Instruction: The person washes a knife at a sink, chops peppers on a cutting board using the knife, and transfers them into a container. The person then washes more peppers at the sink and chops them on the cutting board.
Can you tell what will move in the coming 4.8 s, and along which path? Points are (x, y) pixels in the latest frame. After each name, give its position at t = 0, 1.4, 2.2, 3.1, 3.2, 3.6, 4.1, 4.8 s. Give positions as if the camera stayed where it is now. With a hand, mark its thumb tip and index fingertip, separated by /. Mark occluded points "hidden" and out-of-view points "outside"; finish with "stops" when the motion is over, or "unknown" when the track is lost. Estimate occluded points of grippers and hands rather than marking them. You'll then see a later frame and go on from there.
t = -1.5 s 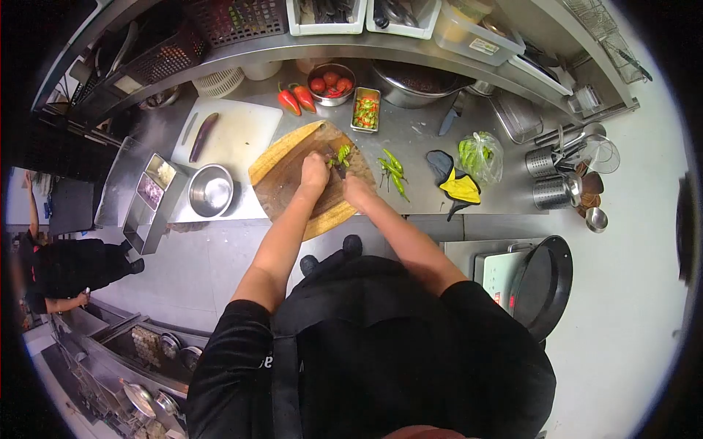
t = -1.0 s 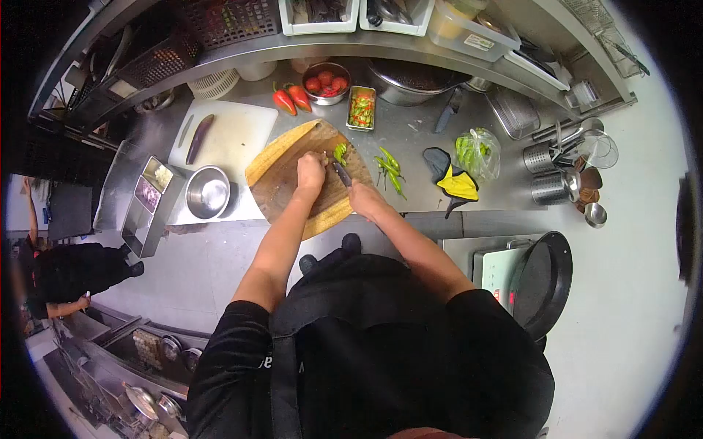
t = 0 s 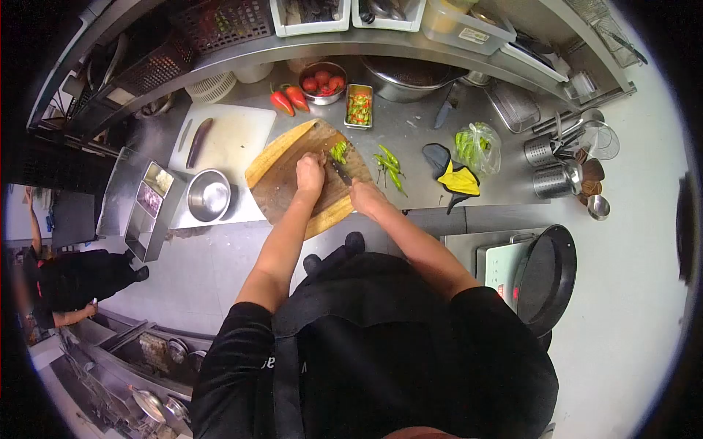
kitchen knife: (344, 175) (344, 180) (338, 170) (344, 176) (346, 176) (350, 184) (370, 195) (361, 197)
green chili pepper: (386, 162) (386, 162) (392, 159) (309, 160) (314, 164) (323, 173) (343, 182) (342, 183)
left hand: (321, 159)/(320, 159) (328, 157)/(328, 154) (391, 157)/(395, 153) (303, 169)/(304, 169) (308, 172)/(307, 174) (319, 182)/(315, 172) (342, 189)/(344, 180) (336, 189)/(339, 179)
right hand: (351, 187)/(356, 189) (356, 194)/(358, 194) (353, 199)/(351, 199) (351, 187)/(357, 187) (353, 188)/(358, 188) (359, 195)/(363, 195) (378, 212)/(383, 214) (373, 219)/(372, 215)

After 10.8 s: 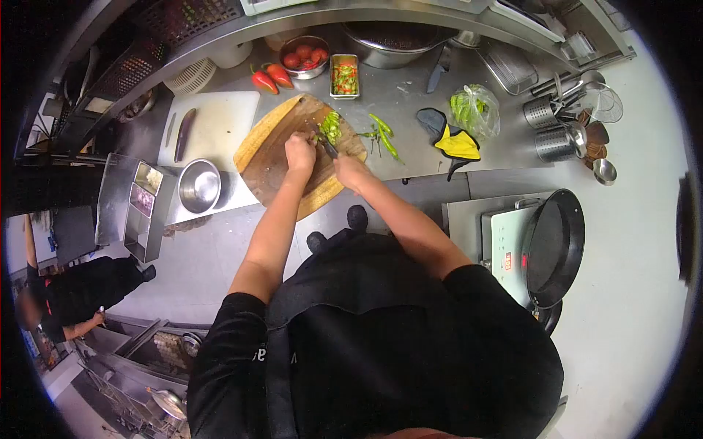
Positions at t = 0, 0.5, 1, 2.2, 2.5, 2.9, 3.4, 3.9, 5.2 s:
kitchen knife: (331, 150) (333, 153) (337, 152) (346, 165) (344, 160) (341, 153) (340, 153) (361, 137) (331, 160)
wooden cutting board: (295, 157) (295, 157) (295, 157) (295, 157) (295, 157) (295, 157) (295, 157) (300, 153) (277, 162)
green chili pepper: (381, 124) (381, 124) (381, 124) (381, 124) (381, 124) (381, 124) (323, 141) (256, 167) (224, 212)
left hand: (313, 140)/(311, 135) (313, 137)/(310, 138) (309, 141)/(309, 140) (344, 136)/(347, 133) (373, 131)/(367, 125) (397, 145)/(378, 140) (391, 126)/(386, 120) (268, 173)/(256, 170) (245, 211)/(240, 197)
right hand: (336, 160)/(343, 163) (338, 163)/(344, 165) (344, 165)/(350, 166) (353, 176)/(355, 176) (354, 177)/(353, 175) (345, 171)/(345, 160) (348, 170)/(349, 153) (372, 156)/(375, 157) (358, 164)/(358, 153)

